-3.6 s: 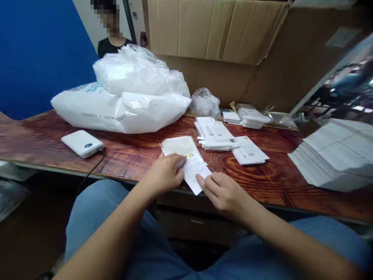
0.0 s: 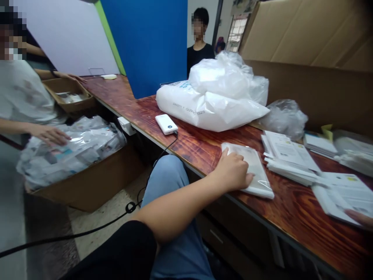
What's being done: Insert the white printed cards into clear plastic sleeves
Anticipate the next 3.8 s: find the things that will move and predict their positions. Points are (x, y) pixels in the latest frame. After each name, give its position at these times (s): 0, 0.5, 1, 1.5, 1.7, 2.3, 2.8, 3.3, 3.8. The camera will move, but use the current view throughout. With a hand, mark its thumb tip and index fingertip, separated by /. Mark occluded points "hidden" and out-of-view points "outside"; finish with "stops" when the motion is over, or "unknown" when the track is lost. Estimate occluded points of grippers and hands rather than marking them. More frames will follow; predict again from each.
white printed card: hidden hidden (292, 185) (282, 209) (290, 204) (274, 192) (267, 191) (267, 185) (273, 177)
clear plastic sleeve: (251, 167) (251, 167) (250, 166) (253, 163) (255, 162) (250, 165) (250, 165) (249, 163) (261, 166)
left hand: (256, 177)/(244, 173) (252, 175)/(242, 172) (248, 174)/(246, 171) (254, 172)/(252, 172) (256, 173)/(254, 174) (257, 180)/(258, 178) (257, 183)/(258, 182) (257, 182)/(257, 181) (269, 190)/(270, 191)

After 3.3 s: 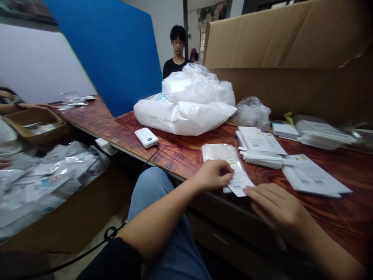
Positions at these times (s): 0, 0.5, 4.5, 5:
white printed card: (238, 178) (239, 170) hidden hidden
clear plastic sleeve: (223, 161) (232, 161) hidden hidden
left hand: (232, 177)/(233, 176) (242, 183)/(243, 184) (231, 177)/(224, 179) (230, 169)/(229, 171)

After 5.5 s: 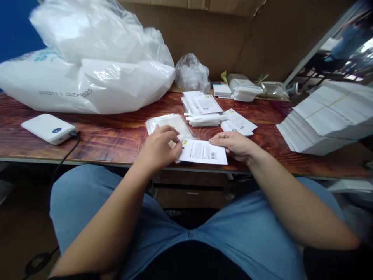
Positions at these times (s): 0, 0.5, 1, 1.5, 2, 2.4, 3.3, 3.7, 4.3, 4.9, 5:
white printed card: (203, 152) (199, 147) (190, 143) (182, 134) (178, 130) (206, 91) (202, 95) stops
white printed card: (238, 123) (238, 123) (238, 123) (238, 123) (238, 123) (238, 123) (242, 118) (232, 117) (196, 148) (182, 138) (179, 136)
clear plastic sleeve: (170, 131) (170, 130) (170, 130) (173, 130) (173, 128) (205, 92) (202, 95) stops
left hand: (181, 142)/(180, 143) (178, 145)/(179, 144) (179, 145)/(181, 145) (185, 148)/(186, 148) (185, 148)/(188, 149) (179, 141)/(180, 134) (181, 140)/(178, 146) (179, 136)/(176, 140) (189, 145)/(189, 147) (190, 148)/(191, 150) (190, 149)/(191, 151)
right hand: (210, 142)/(212, 145) (209, 139)/(210, 142) (206, 159)/(199, 151) (193, 157)/(188, 152) (196, 151)/(190, 146) (217, 100)/(210, 98) (241, 127)/(250, 119) (249, 116)/(245, 121) (200, 141)/(206, 144) (201, 157)/(194, 152) (198, 159)/(193, 154)

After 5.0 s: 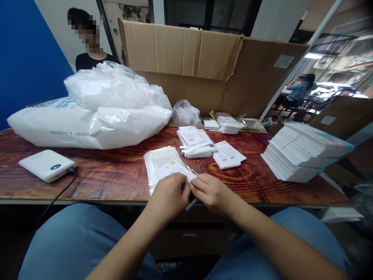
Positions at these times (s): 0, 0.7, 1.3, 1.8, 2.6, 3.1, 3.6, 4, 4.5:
white printed card: (177, 171) (188, 134) (192, 137) (192, 137) (192, 137) (192, 137) (192, 137) hidden hidden
white printed card: (228, 154) (228, 154) (227, 155) (219, 174) (187, 180) (177, 174) (169, 169) (192, 130) (195, 137)
white printed card: hidden hidden hidden hidden (216, 158) (216, 158) (216, 158) (216, 158) (223, 156)
clear plastic sleeve: (170, 167) (188, 134) (192, 137) (192, 137) (192, 137) (192, 137) (192, 137) hidden hidden
clear plastic sleeve: hidden (167, 171) (167, 171) (166, 166) (162, 165) (165, 168) (165, 168) (192, 130) (195, 137)
left hand: (187, 183)/(187, 185) (171, 174)/(175, 163) (170, 178)/(172, 184) (174, 172)/(173, 177) (176, 177)/(177, 179) (179, 179)/(180, 181) (182, 183)/(185, 186) (175, 179)/(180, 176) (170, 185)/(172, 184)
right hand: (194, 194)/(189, 188) (202, 143)/(197, 142) (233, 158)/(240, 153) (228, 161)/(229, 163) (194, 186)/(197, 165) (195, 189)/(186, 183) (192, 187)/(184, 184) (206, 139)/(200, 137) (226, 159)/(235, 152)

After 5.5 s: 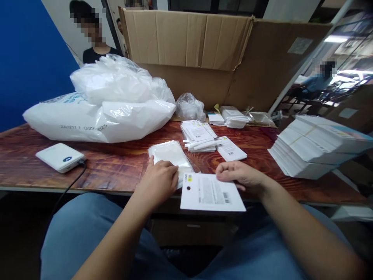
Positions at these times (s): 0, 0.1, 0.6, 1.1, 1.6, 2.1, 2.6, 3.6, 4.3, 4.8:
white printed card: (212, 193) (205, 190) (193, 177) (177, 167) (174, 163) (195, 132) stops
white printed card: (231, 149) (231, 149) (231, 149) (231, 149) (231, 149) (231, 149) (231, 148) (201, 175) (175, 169) (169, 157)
clear plastic sleeve: (171, 159) (171, 158) (168, 161) (169, 162) (170, 160) (195, 132) stops
clear plastic sleeve: hidden hidden hidden hidden hidden (171, 161) (171, 161) (164, 162) (165, 165) (167, 158)
left hand: (177, 173)/(178, 176) (178, 174)/(181, 176) (184, 181)/(184, 181) (186, 180)/(184, 183) (187, 177)/(190, 169) (172, 178)/(173, 172) (174, 170)/(173, 173) (181, 172)/(181, 176) (183, 178)/(183, 181) (184, 176)/(189, 175)
right hand: (220, 179)/(220, 179) (213, 178)/(215, 179) (202, 189)/(204, 167) (195, 188)/(188, 181) (193, 183)/(187, 177) (205, 142)/(203, 143) (231, 154)/(240, 152) (209, 169)/(214, 172) (200, 185)/(185, 181) (193, 178)/(188, 176)

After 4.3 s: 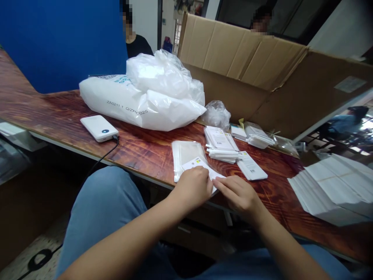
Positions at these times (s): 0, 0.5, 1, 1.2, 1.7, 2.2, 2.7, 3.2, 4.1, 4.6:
white printed card: (203, 169) (200, 156) (222, 138) (222, 138) (222, 138) (222, 138) (222, 138) (222, 138) hidden hidden
white printed card: (251, 166) (251, 166) (251, 166) (251, 166) (263, 160) (231, 188) (213, 175) (200, 162) (223, 139) (223, 139)
clear plastic sleeve: (192, 162) (197, 156) (222, 138) (222, 138) (222, 138) (222, 138) (222, 138) (222, 138) hidden hidden
clear plastic sleeve: hidden hidden (196, 158) (196, 158) (197, 160) (194, 156) (194, 156) (194, 158) (223, 139) (223, 139)
left hand: (208, 179)/(206, 182) (214, 177)/(217, 178) (196, 173)/(196, 172) (199, 167)/(194, 173) (197, 167)/(193, 165) (203, 169)/(199, 172) (205, 170)/(200, 173) (209, 176)/(206, 180) (197, 178)/(198, 172) (203, 171)/(201, 174)
right hand: (224, 191)/(213, 182) (220, 182)/(215, 179) (235, 150)/(232, 151) (249, 160)/(254, 154) (265, 167)/(272, 165) (243, 180)/(243, 184) (223, 191)/(224, 173) (215, 185)/(209, 179) (242, 154)/(242, 151) unknown

